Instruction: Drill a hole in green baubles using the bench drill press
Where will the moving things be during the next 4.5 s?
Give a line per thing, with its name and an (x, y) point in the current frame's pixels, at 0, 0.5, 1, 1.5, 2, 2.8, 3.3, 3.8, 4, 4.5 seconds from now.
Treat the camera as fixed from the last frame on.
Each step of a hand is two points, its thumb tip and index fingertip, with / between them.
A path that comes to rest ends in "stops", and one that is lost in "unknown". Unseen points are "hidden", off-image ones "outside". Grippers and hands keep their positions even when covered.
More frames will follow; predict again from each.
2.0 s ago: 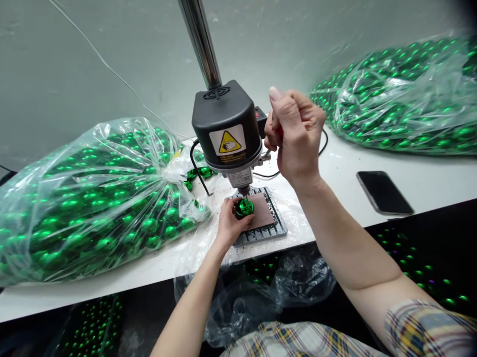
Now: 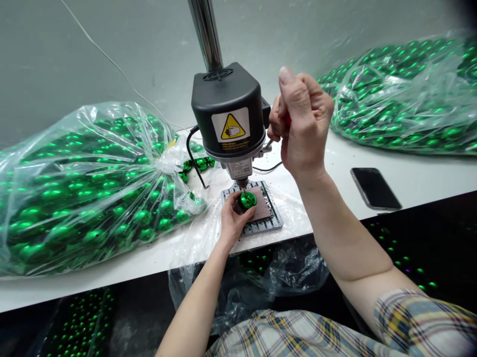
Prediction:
shiny green bauble: (247, 201) (247, 201) (248, 202) (247, 202) (246, 243) hidden hidden hidden hidden hidden
shiny green bauble: hidden hidden hidden hidden hidden hidden (183, 191) (223, 198) (228, 195) (240, 196)
drill press feed lever with red knob: (278, 129) (283, 138) (281, 158) (281, 169) (278, 127) (276, 120) (277, 126) stops
left hand: (255, 207)/(244, 193) (256, 207)/(245, 194) (256, 207)/(245, 194) (256, 208)/(245, 194) (256, 255)/(245, 231) (211, 169)/(206, 165) (171, 183)/(176, 179) (219, 191)/(216, 187) (228, 191)/(220, 187) (246, 201)/(236, 188)
right hand: (288, 56)/(292, 115) (281, 91)/(294, 137) (286, 146)/(305, 172) (283, 176)/(300, 193) (278, 57)/(290, 118) (279, 72)/(288, 120) (280, 69)/(287, 120) (291, 53)/(291, 115) (299, 44)/(292, 114) (320, 42)/(293, 111)

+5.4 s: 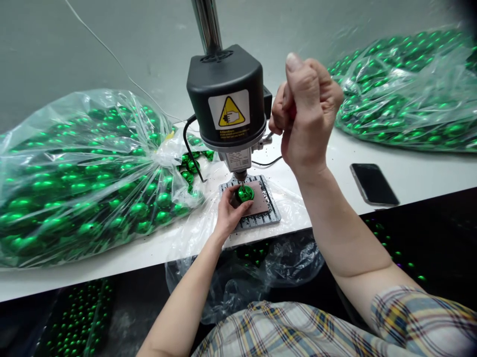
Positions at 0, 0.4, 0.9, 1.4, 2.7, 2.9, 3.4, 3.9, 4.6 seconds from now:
shiny green bauble: hidden hidden hidden hidden (193, 161) (182, 171) (225, 195) (237, 194) (245, 196)
drill press feed lever with red knob: (281, 119) (283, 134) (283, 154) (282, 160) (277, 107) (277, 111) (279, 112) (281, 112) (282, 120)
left hand: (253, 201)/(241, 188) (253, 202)/(241, 188) (254, 202)/(241, 189) (254, 202)/(241, 189) (198, 159)/(193, 155) (177, 164)/(177, 161) (227, 191)/(222, 183) (245, 197)/(235, 184) (254, 203)/(244, 186)
right hand: (330, 27)/(299, 106) (293, 83)/(297, 139) (290, 147)/(300, 173) (286, 166)/(298, 186) (281, 37)/(289, 101) (287, 29)/(290, 102) (312, 12)/(291, 98) (297, 13)/(293, 95) (301, 39)/(297, 108)

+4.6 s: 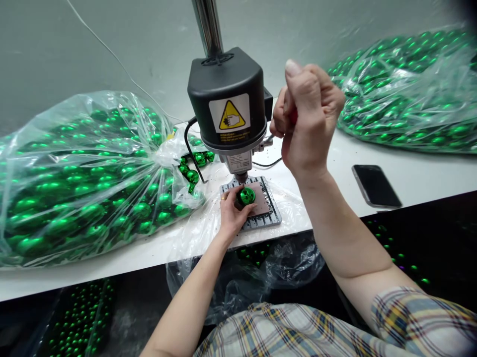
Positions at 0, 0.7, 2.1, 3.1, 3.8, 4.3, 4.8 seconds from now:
shiny green bauble: hidden hidden hidden (228, 193) (241, 192) (241, 192) (245, 193)
drill press feed lever with red knob: (282, 122) (282, 155) (280, 111) (282, 115) stops
left hand: (255, 204)/(245, 187) (253, 204)/(244, 186) (203, 172)/(202, 170) (231, 195)/(220, 186) (248, 199)/(237, 183) (248, 198)/(237, 184) (254, 198)/(239, 189)
right hand: (301, 42)/(297, 110) (292, 150)/(304, 178) (290, 45)/(286, 108) (308, 26)/(287, 104) (336, 17)/(290, 100) (314, 21)/(289, 102) (300, 34)/(286, 103)

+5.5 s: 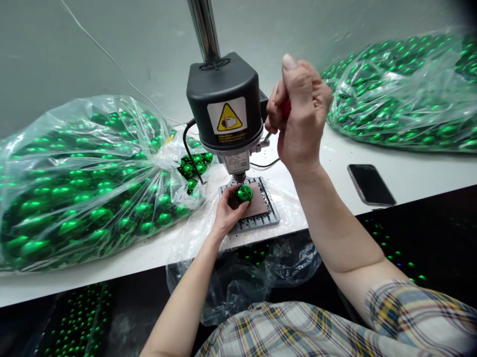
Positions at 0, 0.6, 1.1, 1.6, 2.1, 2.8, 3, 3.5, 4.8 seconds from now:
shiny green bauble: (244, 194) (279, 174) (297, 171) (317, 169) (232, 213) (235, 197) (239, 195) (243, 196) (243, 197)
drill press feed lever with red knob: (278, 118) (279, 117) (279, 113) (284, 113) (278, 119) (278, 118) (278, 117) (279, 118) (277, 165)
left hand: (251, 202)/(241, 189) (291, 218)/(297, 210) unknown
right hand: (293, 48)/(281, 106) (295, 38)/(285, 105) (300, 32)/(282, 106) (281, 52)/(283, 107) (291, 40)/(284, 110) (289, 48)/(285, 109) (292, 44)/(283, 109) (283, 47)/(290, 107) (278, 175)/(294, 191)

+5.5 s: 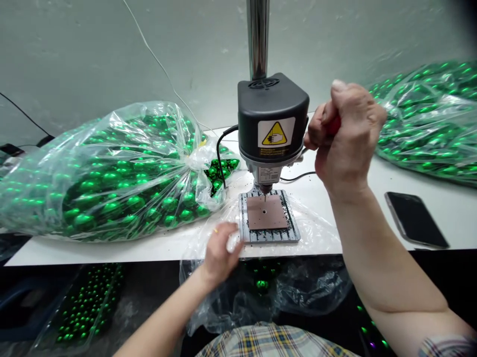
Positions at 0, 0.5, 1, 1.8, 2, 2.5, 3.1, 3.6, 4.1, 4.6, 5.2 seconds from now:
shiny green bauble: hidden hidden (221, 163) (241, 208) (249, 207) (256, 200) (264, 203) (266, 206) (266, 207) (266, 207) (265, 280)
drill press feed lever with red knob: (320, 133) (321, 133) (321, 132) (323, 133) (323, 134) (322, 132) (324, 133) (324, 133) (323, 158) (315, 179) (321, 135)
right hand: (334, 78)/(334, 124) (331, 80)/(333, 125) (334, 77)/(335, 125) (349, 64)/(334, 122) (351, 67)/(335, 122) (345, 70)/(331, 120) (377, 58)/(336, 120) (387, 54)/(336, 120) (346, 121)/(335, 168) (320, 188)/(329, 207) (335, 84)/(336, 125)

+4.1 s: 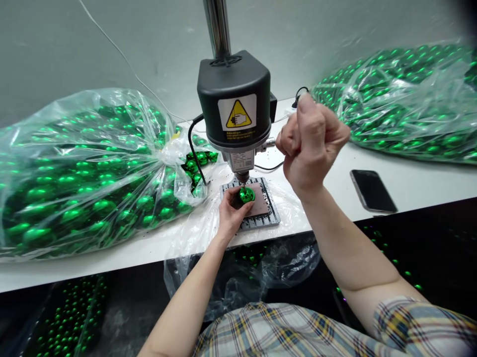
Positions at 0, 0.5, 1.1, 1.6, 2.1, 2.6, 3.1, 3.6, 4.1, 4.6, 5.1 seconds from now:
shiny green bauble: (246, 196) (246, 197) (249, 266) hidden hidden hidden hidden hidden hidden hidden hidden
shiny green bauble: hidden hidden hidden hidden (212, 197) (225, 195) (228, 196) (242, 193) (241, 193) (244, 194) (246, 197)
drill press feed lever with red knob: (287, 140) (284, 163) (284, 117) (284, 117) (284, 117) (286, 117) (285, 116) (284, 107) stops
left hand: (255, 202)/(242, 190) (255, 203)/(242, 190) (251, 248)/(245, 233) (208, 178)/(203, 174) (208, 195)/(198, 195) (230, 193)/(216, 190) (233, 197)/(222, 189) (248, 200)/(239, 185) (245, 195)/(237, 185) (251, 199)/(243, 185) (254, 203)/(243, 188)
right hand: (304, 99)/(300, 149) (288, 171)/(299, 189) (292, 61)/(296, 105) (294, 62)/(297, 105) (289, 58)/(298, 106) (310, 34)/(297, 103) (321, 4)/(297, 99) outside/(291, 87) outside/(290, 86) outside/(291, 85) outside/(292, 85)

